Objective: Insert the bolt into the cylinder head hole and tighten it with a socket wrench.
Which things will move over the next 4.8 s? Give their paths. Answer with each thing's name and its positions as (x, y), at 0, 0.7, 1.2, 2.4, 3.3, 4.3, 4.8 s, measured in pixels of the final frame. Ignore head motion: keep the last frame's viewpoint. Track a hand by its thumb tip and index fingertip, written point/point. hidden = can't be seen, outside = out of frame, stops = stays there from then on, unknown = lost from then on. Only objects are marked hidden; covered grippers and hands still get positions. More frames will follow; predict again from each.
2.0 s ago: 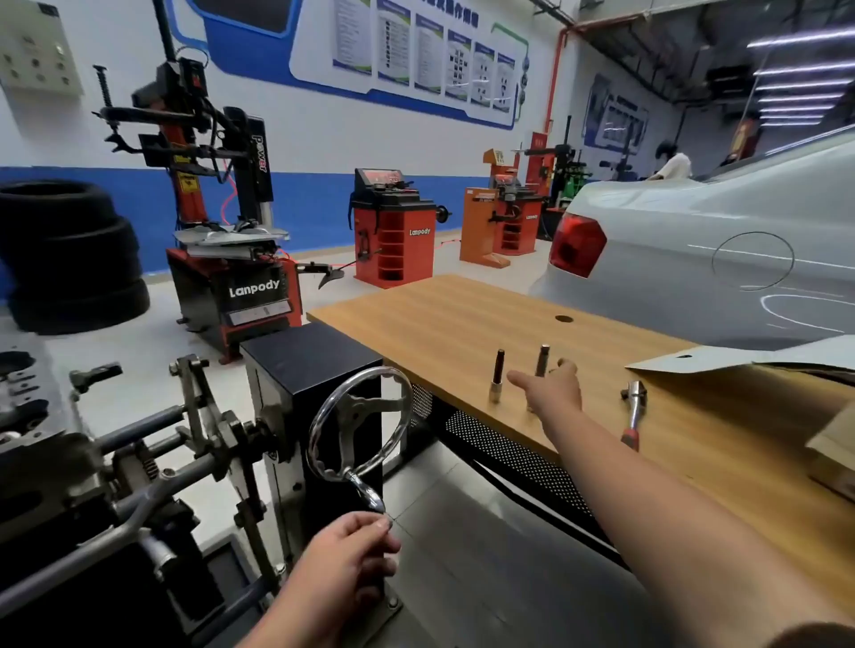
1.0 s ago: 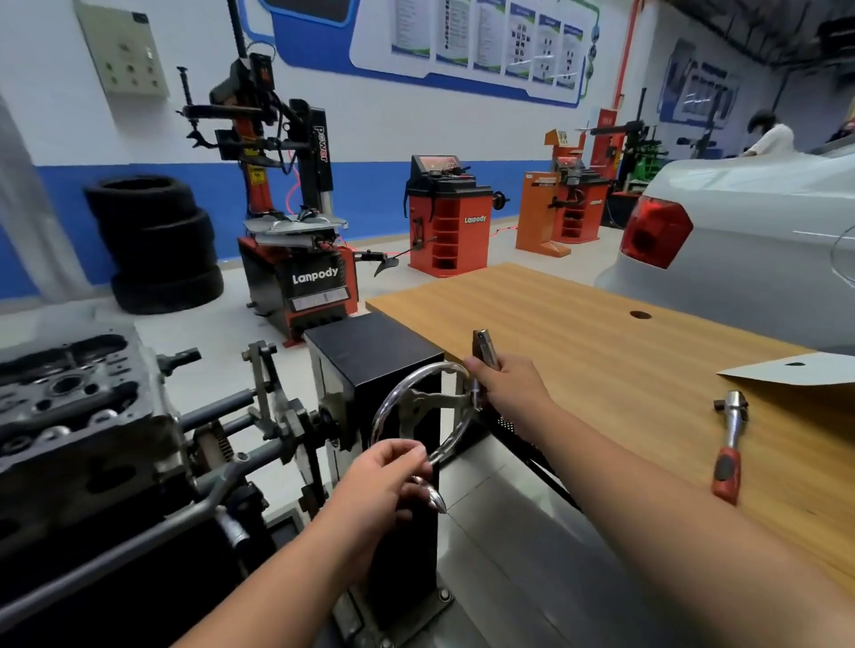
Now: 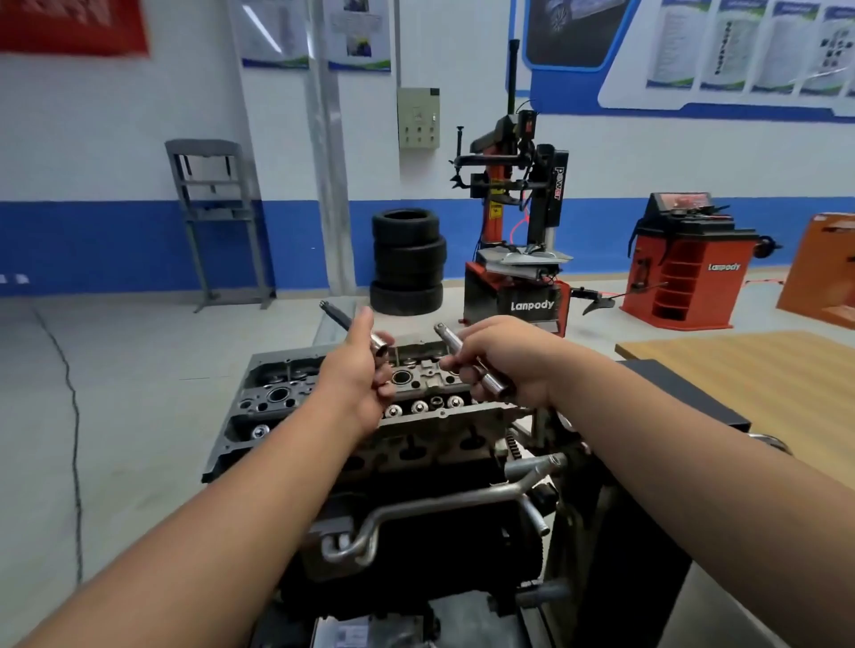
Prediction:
chrome socket extension bar: (472, 359) (461, 381) (411, 375) (526, 261) (498, 291) (493, 270) (510, 280)
chrome socket with black bit: (353, 329) (364, 340) (352, 353) (503, 344) (497, 356) hidden hidden
left hand: (369, 309)/(387, 341) (386, 324)/(403, 349) (378, 338)/(394, 361) (438, 382)/(434, 381) (482, 360)/(474, 348) (497, 334)/(508, 325) (504, 340)/(517, 332)
right hand: (453, 363)/(443, 358) (432, 373)/(418, 358) (413, 379)/(391, 365) (547, 196)/(517, 267) (492, 244)/(492, 291) (488, 273)/(479, 285) (505, 295)/(487, 308)

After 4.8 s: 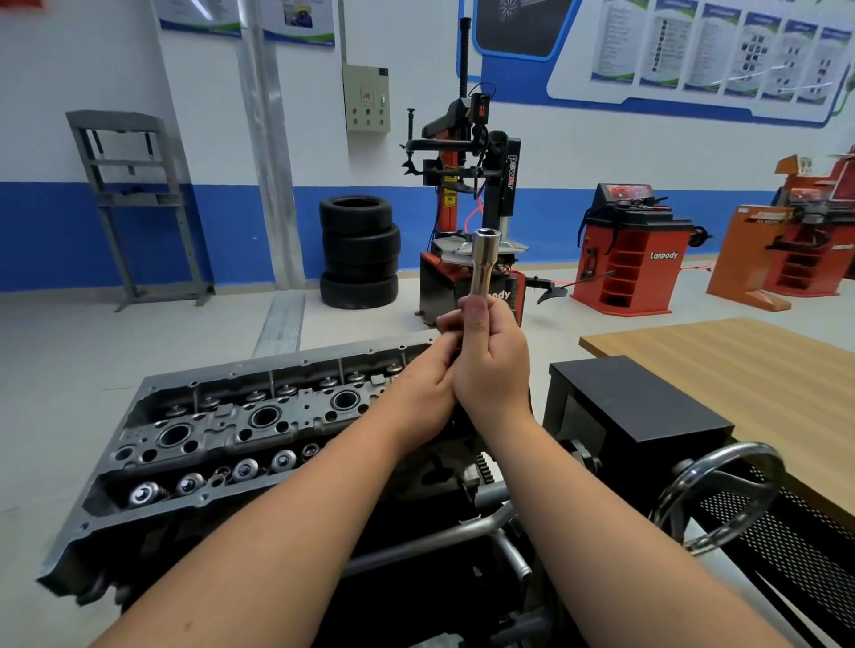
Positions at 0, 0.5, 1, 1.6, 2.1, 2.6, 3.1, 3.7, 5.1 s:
chrome socket extension bar: (481, 274) (463, 280) (459, 303) (460, 299) (460, 296) (476, 288) (485, 281) (477, 284) (476, 286)
chrome socket with black bit: hidden hidden (466, 370) (466, 377) (465, 381) (468, 376) hidden hidden (467, 388)
left hand: (474, 349)/(489, 337) (472, 335)/(485, 331) (468, 330)/(480, 340) (475, 329)/(489, 336) (481, 340)/(480, 343) (468, 341)/(479, 338) stops
right hand: (475, 294)/(452, 310) (464, 314)/(449, 321) (440, 214)/(443, 237) (438, 228)/(451, 259) (453, 230)/(460, 267) (458, 225)/(465, 265) (466, 300)/(473, 286) (469, 318)/(471, 297) (467, 317)/(471, 295)

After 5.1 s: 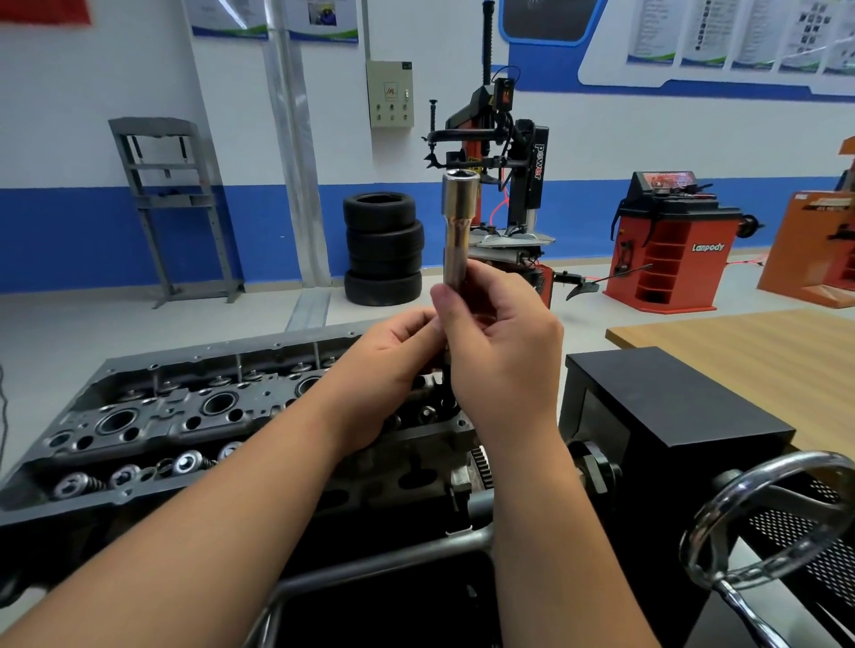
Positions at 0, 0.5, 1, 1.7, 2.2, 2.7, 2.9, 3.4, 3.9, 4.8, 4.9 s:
left hand: (448, 313)/(475, 325) (456, 317)/(478, 316) (463, 322)/(478, 318) (447, 310)/(471, 325) (448, 314)/(472, 329) (446, 314)/(477, 328) (456, 316)/(485, 313) (445, 309)/(475, 318) (451, 320)/(468, 316) stops
right hand: (444, 285)/(450, 259) (429, 288)/(437, 261) (422, 289)/(433, 261) (447, 280)/(449, 249) (437, 285)/(444, 256) (451, 282)/(461, 238) (417, 284)/(439, 245) (445, 287)/(466, 243) (433, 281)/(436, 255) (446, 270)/(456, 237) (426, 275)/(445, 246)

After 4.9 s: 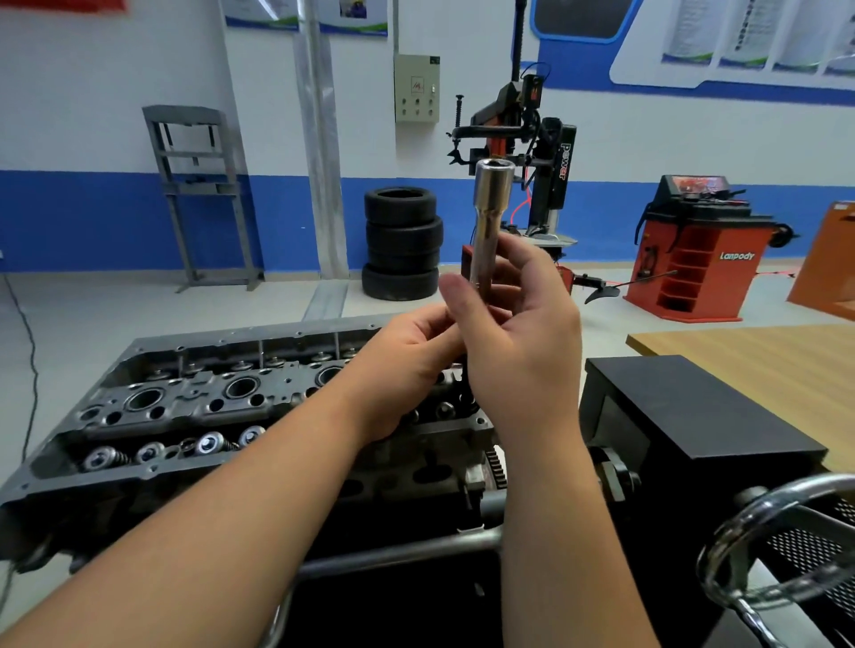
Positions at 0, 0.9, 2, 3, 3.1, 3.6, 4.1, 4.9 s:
left hand: (479, 315)/(502, 324) (471, 312)/(498, 320) (469, 310)/(491, 340) (464, 301)/(501, 334) (465, 301)/(498, 337) (466, 305)/(501, 335) (468, 299)/(507, 326) (469, 306)/(492, 344)
right hand: (454, 270)/(474, 242) (470, 275)/(477, 236) (466, 270)/(477, 240) (475, 272)/(475, 238) (455, 268)/(468, 241) (469, 273)/(485, 242) (476, 269)/(487, 226) (472, 269)/(486, 223)

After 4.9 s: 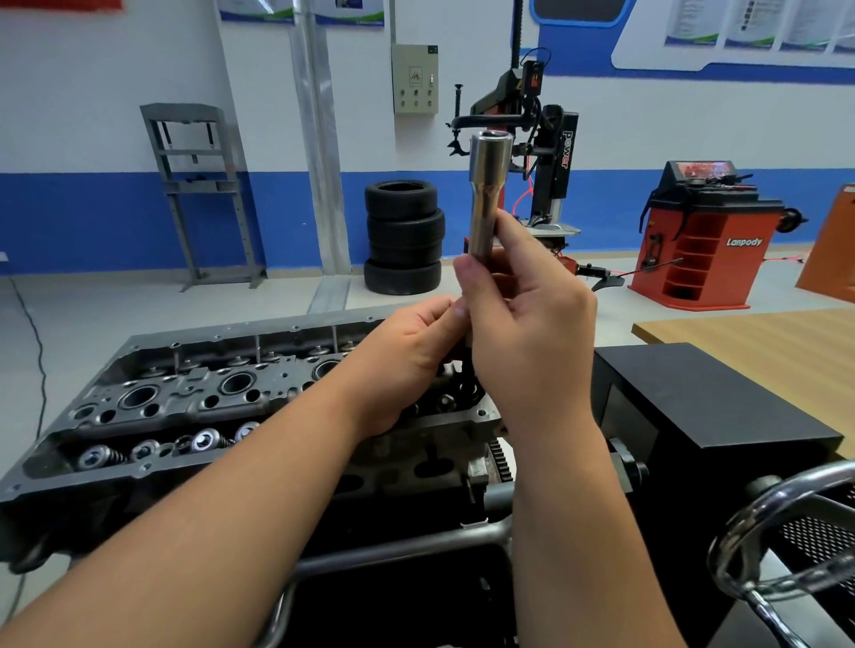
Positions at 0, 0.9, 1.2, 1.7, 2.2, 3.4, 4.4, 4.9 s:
chrome socket extension bar: (484, 214) (482, 213) (464, 213) (477, 213) (483, 209) (475, 205) stops
left hand: (468, 295)/(493, 333) (465, 291)/(496, 311) (479, 309)/(488, 298) (479, 302)/(508, 304) (476, 298)/(506, 298) (471, 302)/(486, 295) (474, 299)/(505, 294) (478, 297)/(500, 296)
right hand: (470, 255)/(484, 207) (474, 258)/(486, 205) (447, 258)/(464, 204) (446, 246)/(478, 200) (453, 240)/(484, 189) (465, 247)/(475, 213) (446, 250)/(472, 209) (450, 251)/(468, 217)

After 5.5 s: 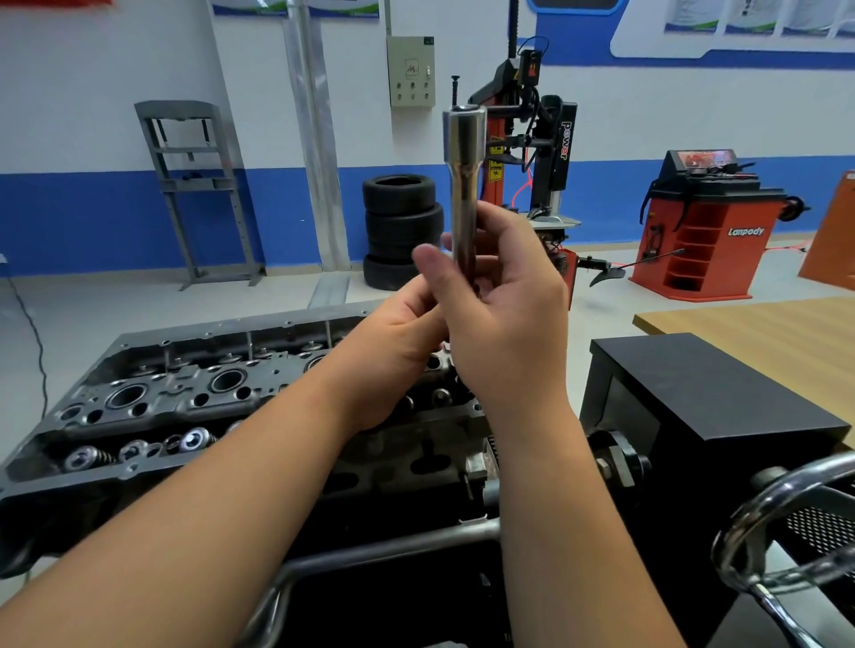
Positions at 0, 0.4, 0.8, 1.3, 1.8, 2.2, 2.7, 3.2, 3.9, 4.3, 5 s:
chrome socket extension bar: (464, 196) (473, 194) (472, 192) (473, 192) (480, 189) (470, 190) (467, 191) (472, 190) (462, 189) (467, 187) (474, 185)
left hand: (471, 291)/(488, 285) (468, 294)/(492, 291) (454, 286)/(481, 295) (455, 289)/(482, 296) (459, 289)/(490, 303) (459, 288)/(482, 299) (453, 285)/(471, 295) (464, 282)/(476, 298) (457, 286)/(486, 306) (446, 273)/(483, 296) (463, 278)/(497, 294)
right hand: (437, 242)/(456, 211) (456, 233)/(474, 192) (469, 238)/(472, 199) (471, 238)/(479, 190) (472, 237)/(477, 201) (462, 236)/(463, 206) (459, 238)/(459, 212) (460, 240)/(470, 205) (458, 244)/(464, 196) (470, 241)/(473, 204) (453, 227)/(472, 197)

